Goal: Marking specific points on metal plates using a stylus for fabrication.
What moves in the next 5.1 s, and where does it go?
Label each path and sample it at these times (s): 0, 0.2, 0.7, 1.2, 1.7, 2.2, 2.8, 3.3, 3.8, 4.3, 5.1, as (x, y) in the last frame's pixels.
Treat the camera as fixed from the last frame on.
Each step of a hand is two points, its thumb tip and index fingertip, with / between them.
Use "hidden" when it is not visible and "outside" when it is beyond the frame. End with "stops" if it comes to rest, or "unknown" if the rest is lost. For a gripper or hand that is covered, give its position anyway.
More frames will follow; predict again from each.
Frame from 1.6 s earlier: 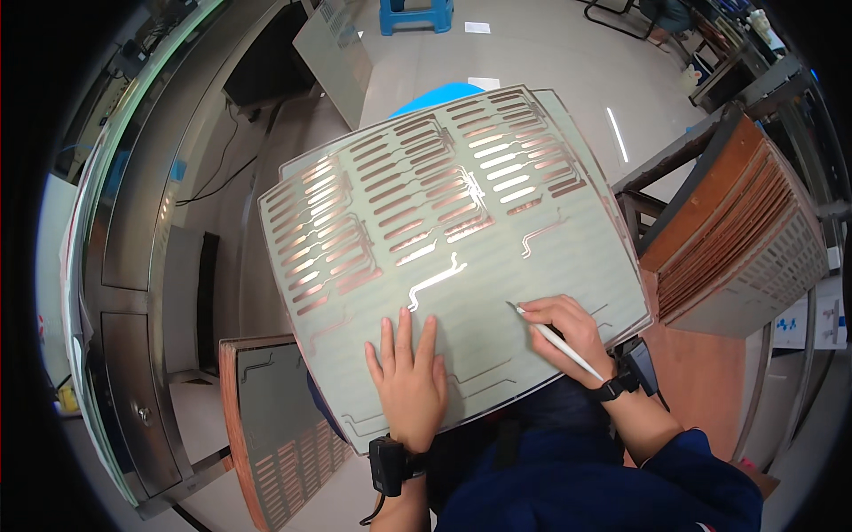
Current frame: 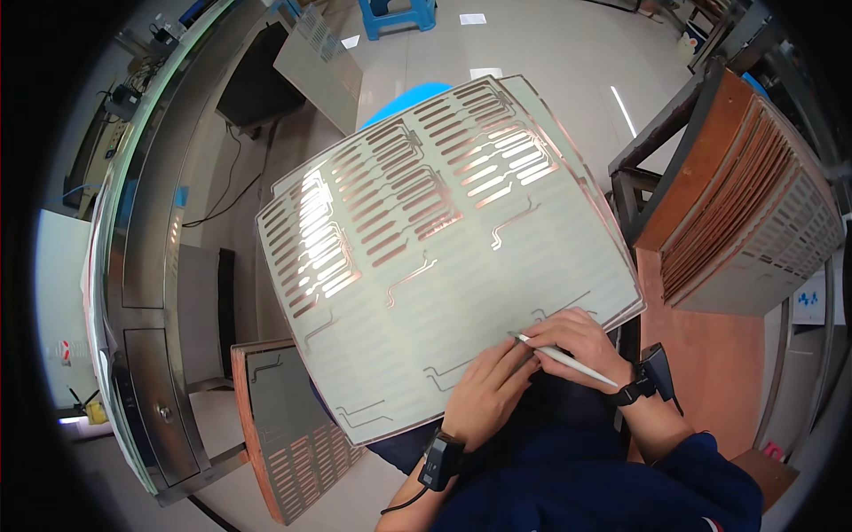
white stylus knife: (566, 359) (566, 358) (570, 348) (654, 314) (655, 305) (623, 313) (612, 333) (606, 324) (633, 293) (615, 210) (721, 203)
green copper-patterned plate: (433, 253) (433, 253) (433, 253) (438, 251) (441, 243) (432, 248) (420, 278) (418, 278) (413, 280) (389, 300) (351, 284)
left hand: (524, 386)/(535, 360) (522, 383)/(535, 358) (522, 384)/(534, 357) (595, 424)/(608, 399) (393, 333)/(386, 302) (289, 344)/(293, 348) (299, 360)/(279, 343) (291, 356)/(273, 340) (267, 365)/(288, 370) (264, 398)/(285, 396) (228, 395)/(236, 391)
right hand: (539, 354)/(537, 343) (539, 355)/(534, 342) (545, 348)/(539, 336) (628, 294)/(627, 283) (633, 279)/(631, 263) (617, 296)/(610, 278) (595, 313)/(595, 295) (591, 307)/(593, 293) (616, 258)/(606, 247) (581, 189)/(568, 190) (697, 147)/(683, 128)

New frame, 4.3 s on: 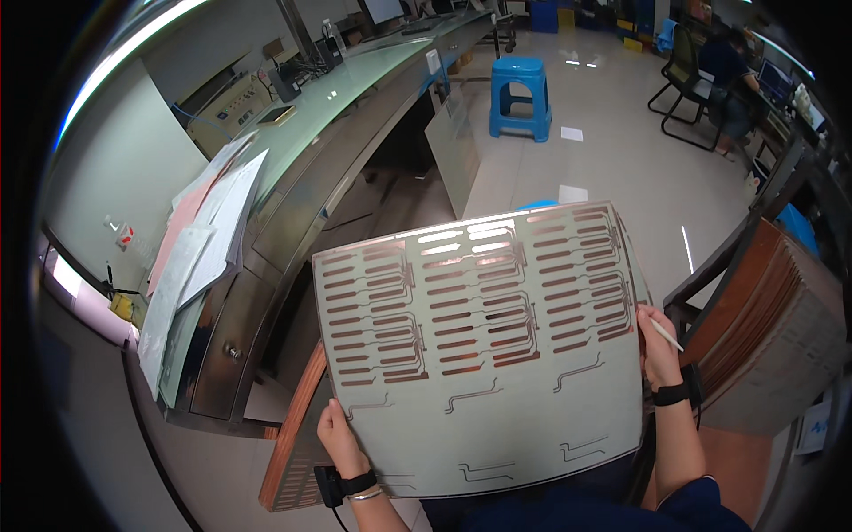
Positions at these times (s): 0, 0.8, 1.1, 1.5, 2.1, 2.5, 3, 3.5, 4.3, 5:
white stylus knife: (663, 331) (739, 326) hidden hidden hidden hidden hidden (707, 406) (634, 390) (655, 396)
green copper-patterned plate: (482, 359) (486, 333) (577, 349) (667, 356) (745, 416) (746, 522) (736, 484) (738, 378) stops
green copper-patterned plate: (633, 294) (633, 294) (633, 294) (633, 294) (633, 294) (633, 294) (633, 294) (633, 294) (500, 329) (493, 373)
left hand: (331, 398)/(350, 405) (327, 374)/(331, 376) (386, 331)/(383, 311) (481, 333)/(465, 289) (628, 400)/(637, 356) (698, 500)/(701, 497) (671, 489)/(672, 492) (516, 412)/(527, 405) (370, 362)/(367, 372) (376, 440)/(389, 452)
right hand: (642, 312)/(632, 311) (727, 284)/(721, 270) (742, 314)/(739, 288) (705, 403)/(702, 383) (722, 462)/(724, 444) (741, 499)/(745, 486) (759, 476)/(761, 466) (715, 375)/(724, 357) (631, 372)/(638, 353) (650, 366)/(653, 347)

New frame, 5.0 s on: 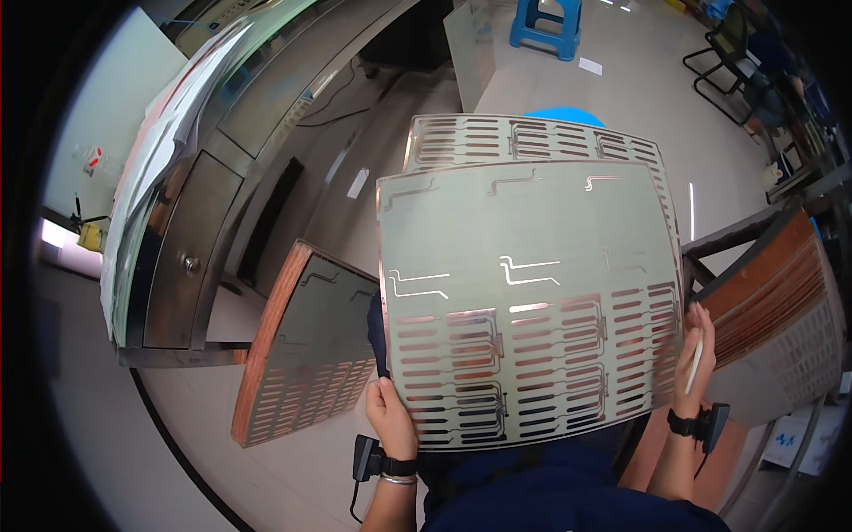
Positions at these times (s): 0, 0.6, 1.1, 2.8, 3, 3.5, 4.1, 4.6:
white stylus knife: (695, 359) (529, 317) (530, 319) (566, 268) (494, 247) (494, 257) (486, 259) (475, 244)
left hand: (382, 378)/(396, 393) (398, 383)/(408, 391) (402, 383)/(410, 390) (404, 382)/(411, 390) (402, 386)/(408, 392) (382, 208)/(378, 204) (397, 209)/(402, 208) (398, 211)/(405, 211)
right hand: (696, 326)/(700, 306) (507, 306)/(501, 292) (514, 302)/(505, 288) (535, 253)/(525, 237) (471, 244)/(461, 229) (472, 250)/(461, 236) (467, 254)/(451, 240) (457, 235)/(445, 220)

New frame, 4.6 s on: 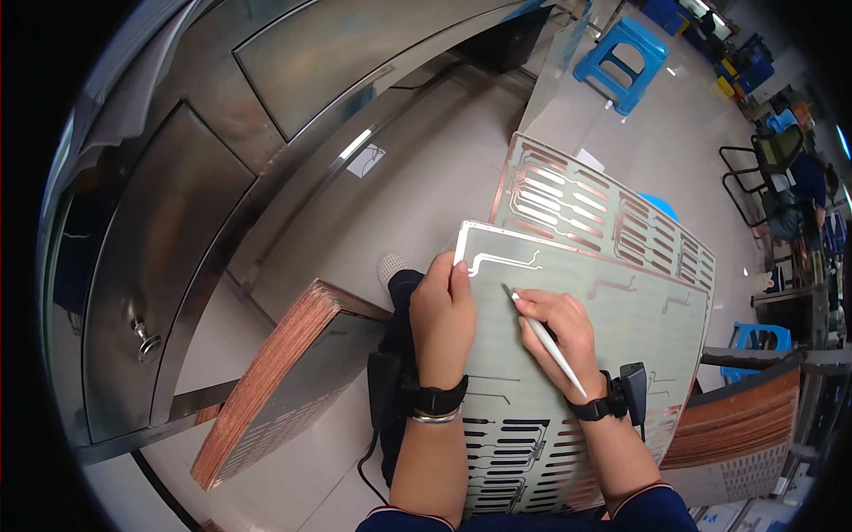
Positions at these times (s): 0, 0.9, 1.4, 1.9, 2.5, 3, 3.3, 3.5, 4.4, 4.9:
white stylus knife: (547, 342) (559, 326) (555, 315) (567, 406) (609, 362) (611, 359) (585, 395) (582, 390) stops
left hand: (458, 264)/(460, 260) (456, 266)/(458, 262) (454, 266)/(458, 264) (444, 262)/(452, 261) stops
right hand: (522, 318)/(523, 305) (530, 302)/(532, 284) (533, 287)/(536, 268) (546, 382)/(548, 369) (596, 342)/(607, 327) (598, 337)/(609, 324) (569, 371)/(575, 359) (563, 368)/(569, 357) stops

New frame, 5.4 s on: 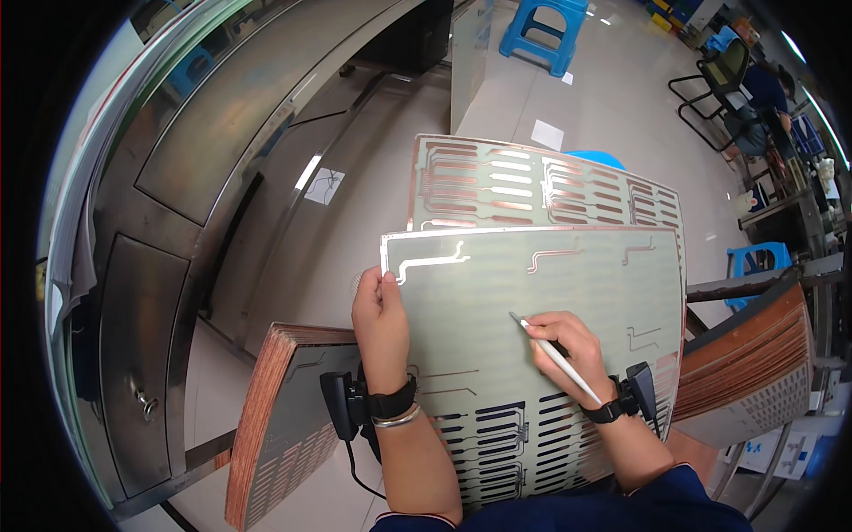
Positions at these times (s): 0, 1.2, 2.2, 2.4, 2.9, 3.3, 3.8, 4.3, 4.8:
white stylus knife: (558, 359) (578, 319) (580, 310) (578, 311) (550, 298) (524, 316) (482, 348) (697, 313) (609, 335)
green copper-patterned plate: (541, 376) (540, 372) (540, 370) (540, 370) (542, 372) (530, 373) (554, 339) (540, 365) (540, 367)
right hand: (533, 344)/(534, 334) (531, 319)/(542, 320) (531, 313)/(539, 311) (532, 311)/(536, 307) (513, 280)/(517, 271) (499, 286)/(503, 280) (481, 325)/(462, 302) (696, 288)/(701, 275) (585, 312)/(589, 303)

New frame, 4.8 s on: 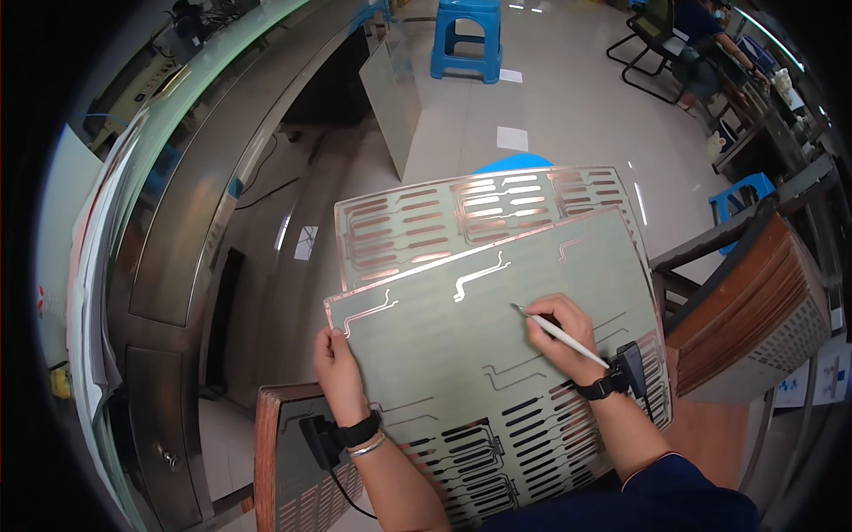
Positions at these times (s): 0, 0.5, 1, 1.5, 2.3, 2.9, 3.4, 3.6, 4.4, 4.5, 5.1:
white stylus knife: (562, 336) (565, 297) (566, 293) (566, 290) (530, 275) (503, 341) (670, 303) (669, 338) (651, 360) (648, 361) (630, 383)
green copper-patterned plate: (506, 379) (502, 376) (499, 378) (503, 375) (502, 376) (504, 371) (522, 369) (520, 367) (514, 373) (514, 372) (503, 372)
left hand: (335, 328)/(346, 331) (332, 328)/(344, 327) (331, 329)/(343, 330) (333, 328)/(345, 328) (334, 329)/(345, 328) (329, 331)/(337, 332) (323, 324)/(330, 323) (312, 336)/(316, 337) (340, 388)/(342, 386) (340, 389)/(344, 387) (342, 395)/(350, 398)
right hand: (532, 320)/(533, 311) (524, 299)/(528, 296) (523, 292)/(529, 293) (525, 286)/(532, 287) (493, 264)/(502, 266) (477, 315)/(474, 306) (670, 280)/(670, 270) (671, 309)/(669, 299) (653, 338)/(649, 328) (651, 337)/(648, 325) (604, 361)/(599, 343)

